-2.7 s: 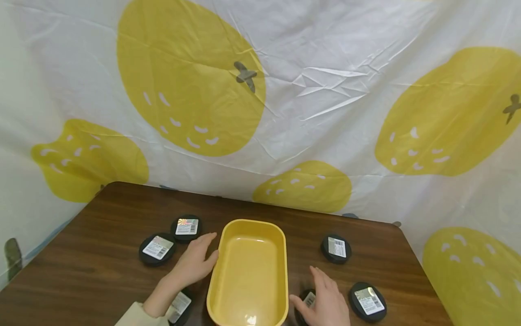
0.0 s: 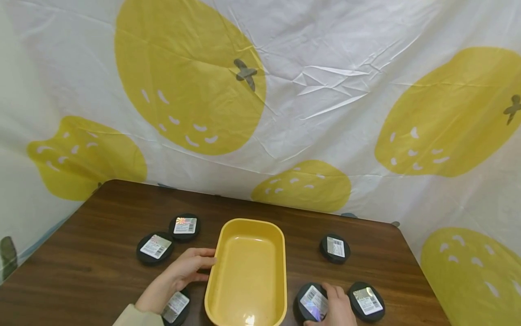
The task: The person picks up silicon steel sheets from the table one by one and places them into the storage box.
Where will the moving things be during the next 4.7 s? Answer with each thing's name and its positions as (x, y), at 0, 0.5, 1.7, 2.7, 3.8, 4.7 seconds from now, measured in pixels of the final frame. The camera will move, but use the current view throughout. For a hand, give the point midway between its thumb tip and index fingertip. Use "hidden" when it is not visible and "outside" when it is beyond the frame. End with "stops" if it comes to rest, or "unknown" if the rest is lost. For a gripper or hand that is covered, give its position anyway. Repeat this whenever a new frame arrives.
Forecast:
black round disc with white label: (313, 302) (313, 291) (287, 281) (264, 266) (246, 277) (243, 290)
right hand: (306, 294) (305, 284) (280, 273) (261, 259) (245, 270) (240, 282)

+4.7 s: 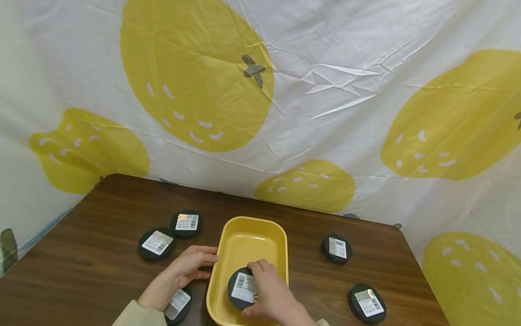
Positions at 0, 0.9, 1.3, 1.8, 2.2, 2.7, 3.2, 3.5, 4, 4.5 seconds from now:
black round disc with white label: (245, 289) (243, 298) stops
right hand: (242, 281) (242, 290) (242, 292) (242, 292) (240, 290) (249, 273) (261, 267) (268, 265) (283, 264) (298, 267)

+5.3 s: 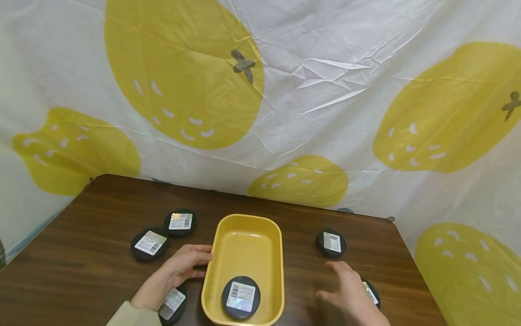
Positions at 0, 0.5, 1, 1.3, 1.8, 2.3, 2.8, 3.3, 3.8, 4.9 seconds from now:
black round disc with white label: (369, 293) (369, 293) (369, 293) (369, 293) (369, 293) (358, 293) (357, 293) (358, 293) (357, 293) (357, 281)
right hand: (313, 270) (323, 272) (333, 277) (339, 279) (345, 282) (351, 286) (351, 288) (352, 288) (350, 288) (350, 277)

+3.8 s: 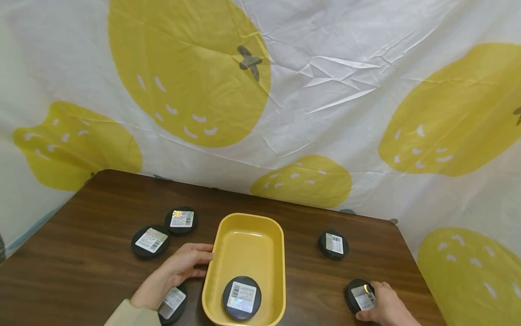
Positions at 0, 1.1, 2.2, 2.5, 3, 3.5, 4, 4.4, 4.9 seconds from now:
black round disc with white label: (362, 298) (363, 286) (333, 269) (326, 269) (312, 266) (291, 260) (276, 258) (268, 261) (256, 270)
right hand: (352, 290) (352, 280) (326, 264) (319, 263) (307, 260) (289, 253) (275, 252) (269, 256) (259, 265)

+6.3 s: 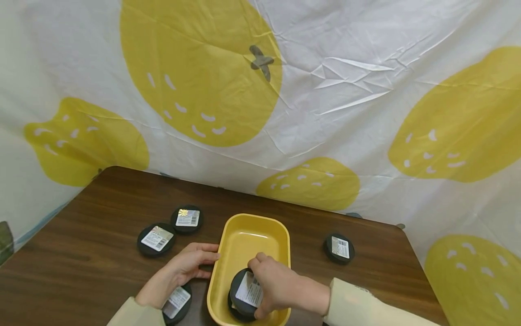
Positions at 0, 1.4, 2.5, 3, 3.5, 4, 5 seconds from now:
right hand: (250, 283) (247, 293) (245, 292) (246, 287) (253, 279) (265, 270) (291, 260)

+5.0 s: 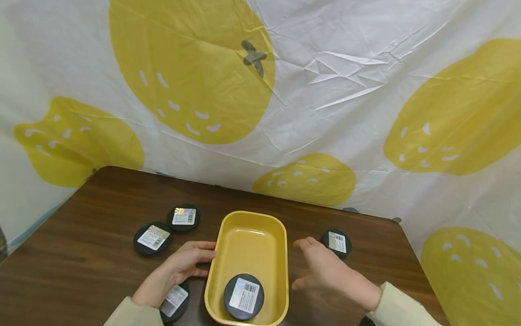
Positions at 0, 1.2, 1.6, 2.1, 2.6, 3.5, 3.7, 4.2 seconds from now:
right hand: (288, 256) (308, 252) (315, 249) (319, 247) (326, 243) stops

